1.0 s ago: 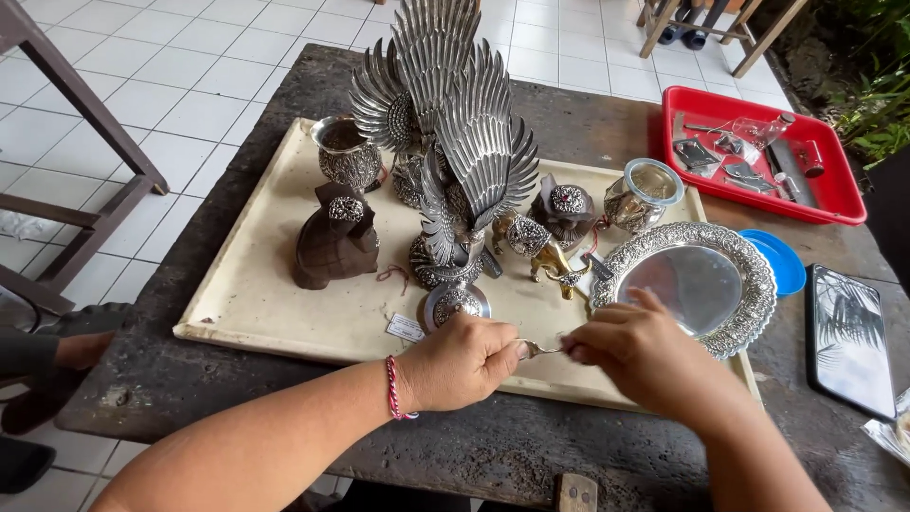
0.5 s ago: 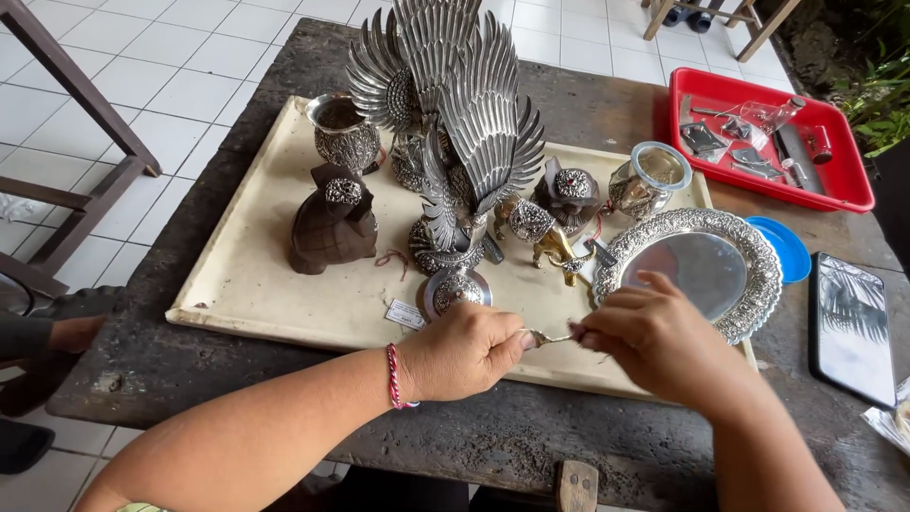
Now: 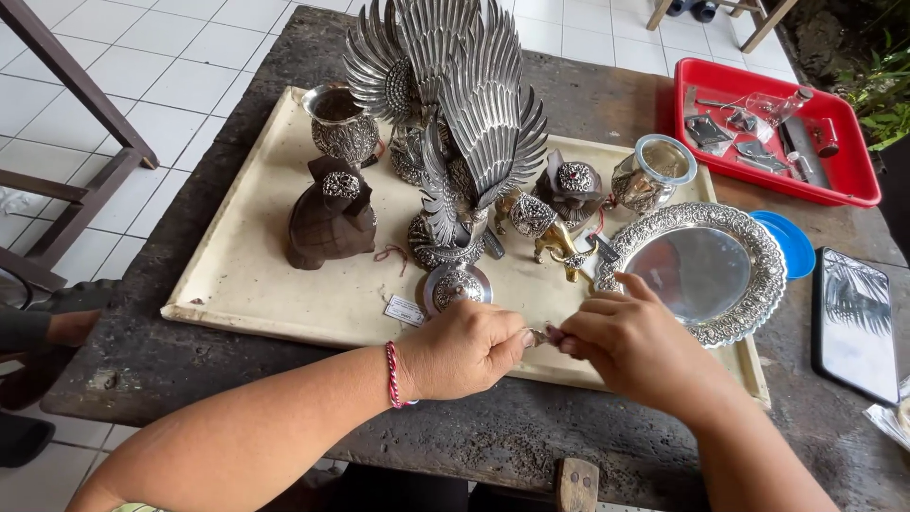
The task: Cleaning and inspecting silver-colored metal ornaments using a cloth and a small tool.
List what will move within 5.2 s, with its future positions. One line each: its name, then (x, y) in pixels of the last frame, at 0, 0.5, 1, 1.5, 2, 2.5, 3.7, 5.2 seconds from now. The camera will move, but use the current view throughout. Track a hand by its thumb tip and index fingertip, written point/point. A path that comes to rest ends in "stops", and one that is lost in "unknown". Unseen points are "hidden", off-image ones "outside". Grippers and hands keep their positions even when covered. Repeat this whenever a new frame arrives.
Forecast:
small silver spoon: (539, 337) (541, 336) (552, 334) (553, 337) (547, 343) (537, 337) (552, 328) (558, 324)
small dark polishing cloth: (557, 337) (563, 333) (615, 289) (604, 325) (573, 337) (553, 340) (618, 311) (580, 326)
left hand: (527, 336)/(491, 354) (530, 336)/(498, 352) (528, 334)/(494, 350) (532, 338)/(500, 353) (532, 343)/(497, 358) (527, 336)/(494, 355) (527, 328)/(494, 346) (544, 330)/(517, 338)
right hand: (555, 350)/(559, 344) (551, 339)/(552, 328) (618, 298)/(614, 294) (604, 333)/(589, 322) (574, 352)/(570, 343) (547, 351)/(554, 343) (619, 309)/(620, 308) (567, 324)/(580, 318)

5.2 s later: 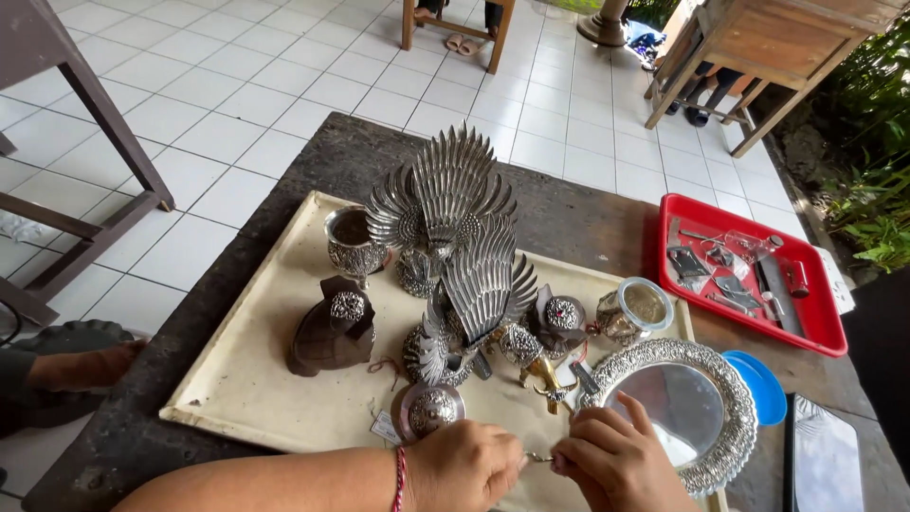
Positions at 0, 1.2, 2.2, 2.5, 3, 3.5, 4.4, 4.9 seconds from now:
small silver spoon: (537, 458) (540, 470) (545, 476) (536, 466) (537, 468) (538, 471) (533, 469) (542, 470)
small dark polishing cloth: (559, 462) (571, 478) (576, 483) (554, 475) (556, 478) (558, 482) (544, 483) (566, 476)
right hand: (547, 458)/(560, 454) (561, 475)/(570, 479) (565, 480)/(580, 484) (546, 469)/(556, 479) (549, 464)/(564, 483) (548, 473)/(562, 483) (535, 469)/(536, 471) (560, 468)/(572, 483)

